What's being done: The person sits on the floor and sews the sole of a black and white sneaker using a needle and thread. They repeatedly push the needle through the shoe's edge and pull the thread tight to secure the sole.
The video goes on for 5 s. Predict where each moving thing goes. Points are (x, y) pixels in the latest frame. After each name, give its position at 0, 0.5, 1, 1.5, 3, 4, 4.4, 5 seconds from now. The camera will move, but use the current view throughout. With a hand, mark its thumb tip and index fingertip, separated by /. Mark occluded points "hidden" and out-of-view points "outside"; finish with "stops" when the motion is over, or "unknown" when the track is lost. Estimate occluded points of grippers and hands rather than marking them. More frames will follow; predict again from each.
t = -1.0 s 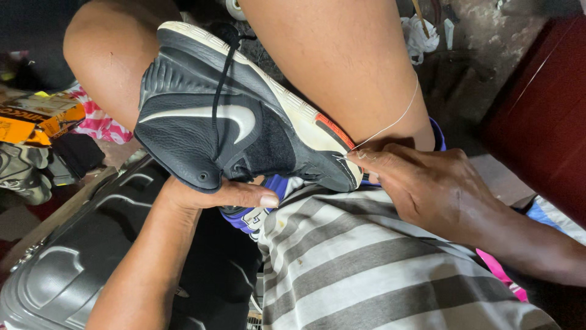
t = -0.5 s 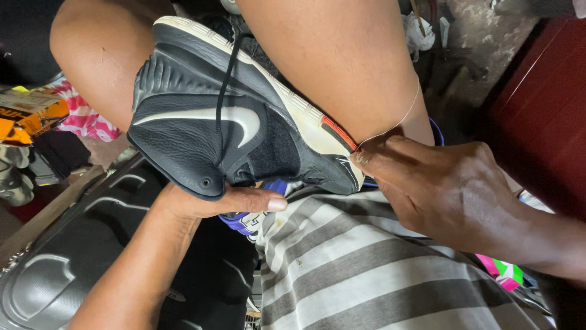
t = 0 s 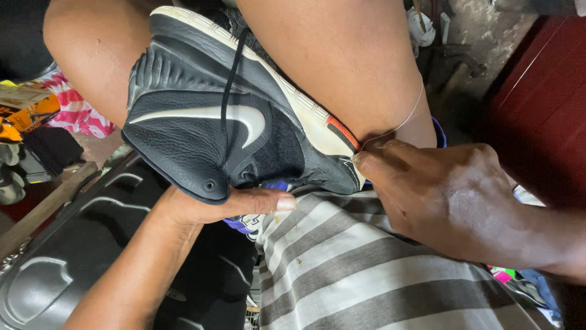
black and white sneaker: (238, 116) (235, 114) (241, 116) (237, 107) (238, 146) (242, 143) (244, 121) (253, 115)
brass-handled stitching awl: hidden hidden (368, 167) (399, 165) (399, 165) (399, 165) (368, 156) hidden
white sewing thread: (407, 119) (404, 120) (394, 106) (387, 118) (387, 118) (387, 118) (416, 100) (411, 112)
left hand: (285, 203)/(277, 122) (287, 199)/(277, 124) (218, 197)/(211, 169) (165, 168)/(162, 160) (203, 243)/(188, 226) (250, 184)/(251, 159) (249, 163)/(255, 132) (257, 156)/(269, 126)
right hand: (391, 177)/(377, 163) (371, 173)/(368, 162) (361, 195)/(364, 151) (269, 225)/(237, 203) (305, 256)/(301, 243) (283, 259)/(270, 240) (381, 173)/(374, 147) (374, 170)/(366, 155)

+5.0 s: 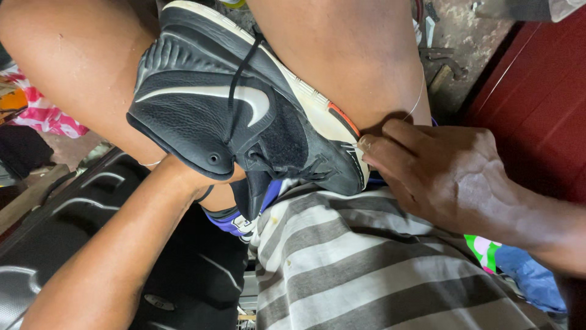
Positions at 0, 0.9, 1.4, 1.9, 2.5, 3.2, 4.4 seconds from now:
brass-handled stitching awl: hidden hidden (393, 130) (405, 141) (378, 161) (399, 152) (453, 142)
white sewing thread: (417, 103) (358, 139) (366, 138) (375, 149) (352, 157) (366, 144) (388, 152)
left hand: (253, 152)/(265, 121) (259, 151)/(270, 115) (243, 143)/(246, 113) (351, 207)/(332, 186) (329, 152)/(325, 143) (367, 161)/(360, 146) (330, 164)/(338, 137)
right hand: (381, 161)/(373, 145) (359, 156)/(407, 149) (389, 144)/(443, 132) (404, 150)/(453, 146) (364, 170)/(369, 139) (388, 163)/(406, 149) (415, 161)/(419, 156)

